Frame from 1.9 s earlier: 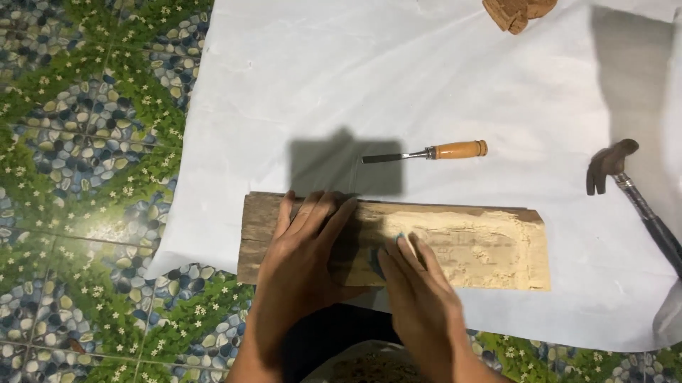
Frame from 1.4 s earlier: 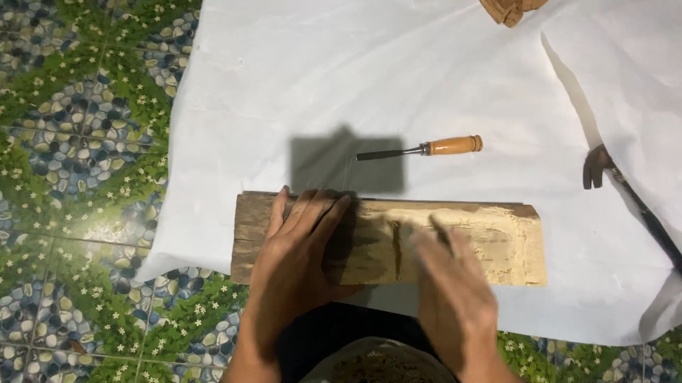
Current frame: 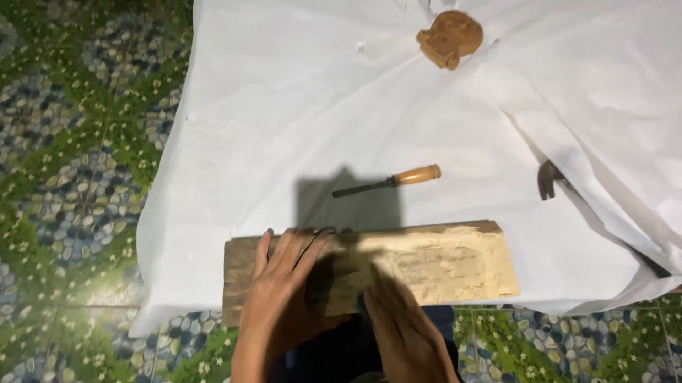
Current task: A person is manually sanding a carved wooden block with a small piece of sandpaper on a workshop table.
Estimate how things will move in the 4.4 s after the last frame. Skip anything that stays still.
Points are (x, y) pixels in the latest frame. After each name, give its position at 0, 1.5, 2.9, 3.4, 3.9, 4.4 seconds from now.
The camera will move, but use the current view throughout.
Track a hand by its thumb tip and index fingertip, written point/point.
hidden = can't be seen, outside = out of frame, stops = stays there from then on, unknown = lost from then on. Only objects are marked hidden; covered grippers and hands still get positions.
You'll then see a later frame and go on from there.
folded blue sandpaper: (369, 293) (381, 285) (401, 280) (392, 293) (419, 316) (453, 289)
left hand: (314, 291)/(326, 236) (300, 291)/(324, 241) (269, 273)/(324, 241) (283, 263)/(324, 238) (288, 262)/(324, 237) (270, 269)/(324, 240)
right hand: (363, 329)/(365, 289) (370, 314)/(368, 283) (418, 306)/(407, 278) (391, 334)/(386, 304) (411, 347)/(400, 339) (467, 334)/(440, 300)

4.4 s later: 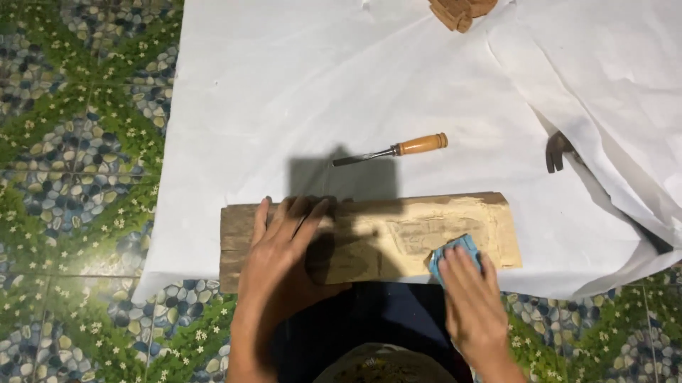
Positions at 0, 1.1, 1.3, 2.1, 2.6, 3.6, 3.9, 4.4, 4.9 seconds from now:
folded blue sandpaper: (454, 259) (510, 246) (507, 249) (510, 251) (504, 244) (503, 247) (509, 234) (492, 214) (494, 217)
left hand: (268, 236)/(324, 207) (273, 234)/(321, 212) (280, 237)/(320, 210) (307, 260)/(324, 213) (338, 283)/(326, 211) (352, 283)/(328, 207) (351, 279)/(331, 205) (385, 273)/(342, 187) (384, 269)/(350, 188)
right hand: (465, 302)/(440, 269) (497, 283)/(501, 252) (490, 295)/(497, 263) (507, 276)/(508, 254) (496, 260)/(503, 242) (497, 252)/(505, 252) (498, 239)/(507, 235) (484, 216)/(493, 215) (484, 218)/(491, 217)

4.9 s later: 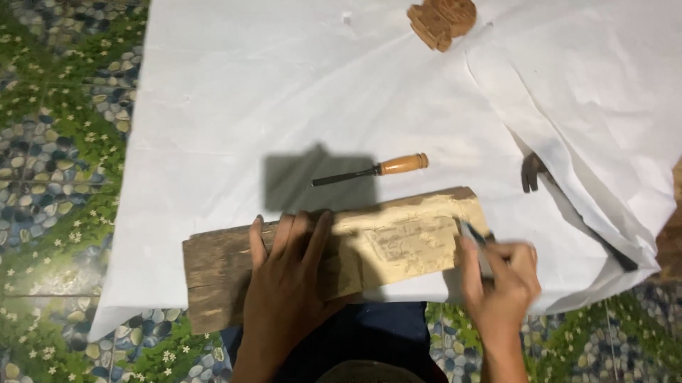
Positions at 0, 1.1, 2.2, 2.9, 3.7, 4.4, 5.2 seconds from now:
folded blue sandpaper: (473, 238) (473, 254) (463, 239) (434, 238) (441, 234) (419, 235) (422, 239)
left hand: (364, 294)/(326, 211) (348, 310)/(335, 230) (360, 297)/(341, 228) (354, 307)/(333, 229) (352, 310)/(338, 230) stops
right hand: (464, 239)/(470, 239) (467, 261)/(475, 264) (461, 252)/(464, 236) (444, 259)/(439, 241) (454, 256)/(451, 239) (430, 248)/(424, 235) (433, 257)/(421, 245)

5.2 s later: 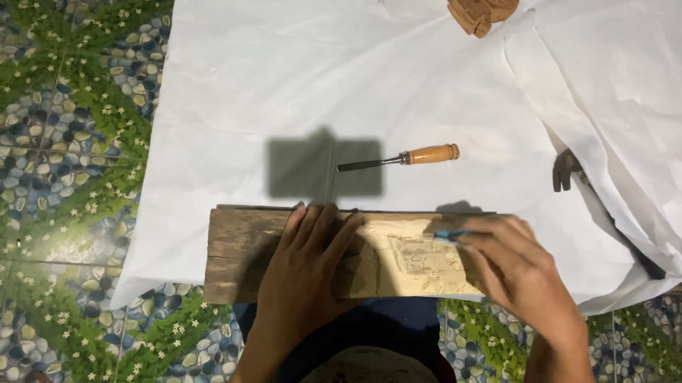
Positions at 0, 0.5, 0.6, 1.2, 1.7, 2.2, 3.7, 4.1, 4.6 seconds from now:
folded blue sandpaper: (450, 235) (432, 234) (437, 229) (438, 233) (442, 234) (435, 235) (431, 237) (445, 234) (441, 235)

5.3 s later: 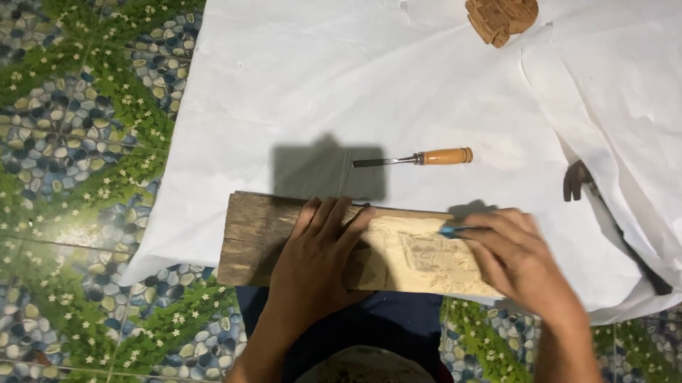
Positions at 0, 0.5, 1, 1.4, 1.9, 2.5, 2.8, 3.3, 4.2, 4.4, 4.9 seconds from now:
folded blue sandpaper: (452, 231) (452, 232) (424, 231) (420, 234) (402, 254) (399, 258) (402, 266) (419, 283) (414, 279) stops
right hand: (466, 251)/(456, 231) (468, 253)/(452, 237) (436, 246)/(428, 229) (430, 258)/(417, 239) (393, 270)/(403, 266) (399, 276)/(406, 269) (405, 287)/(414, 276) (424, 298)/(428, 284) (419, 292)/(423, 279) (416, 294)/(422, 278) (417, 289)/(418, 275)

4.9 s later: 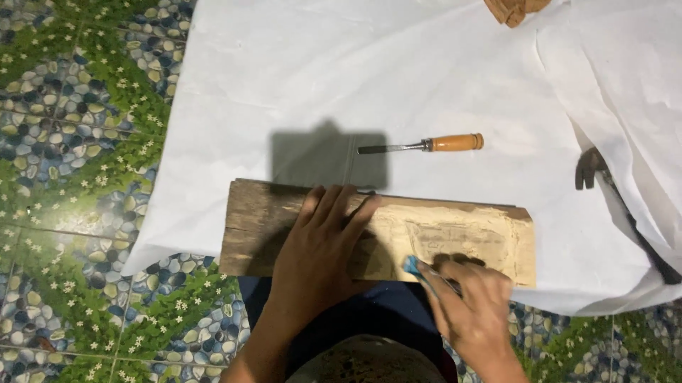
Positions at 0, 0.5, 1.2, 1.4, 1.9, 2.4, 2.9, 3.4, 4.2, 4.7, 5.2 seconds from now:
folded blue sandpaper: (417, 267) (412, 267) (411, 265) (409, 263) (415, 266) (416, 266) (407, 262) (420, 274) (442, 292) (423, 277) (419, 273)
right hand: (423, 280)/(424, 266) (417, 282)/(421, 270) (416, 279)/(418, 266) (417, 279)/(422, 265) (420, 285)/(422, 265) (420, 281)/(422, 267) (413, 276)/(418, 261) (425, 285)/(427, 270) (450, 313)/(449, 294) (425, 292)/(433, 281) (424, 292)/(430, 276)

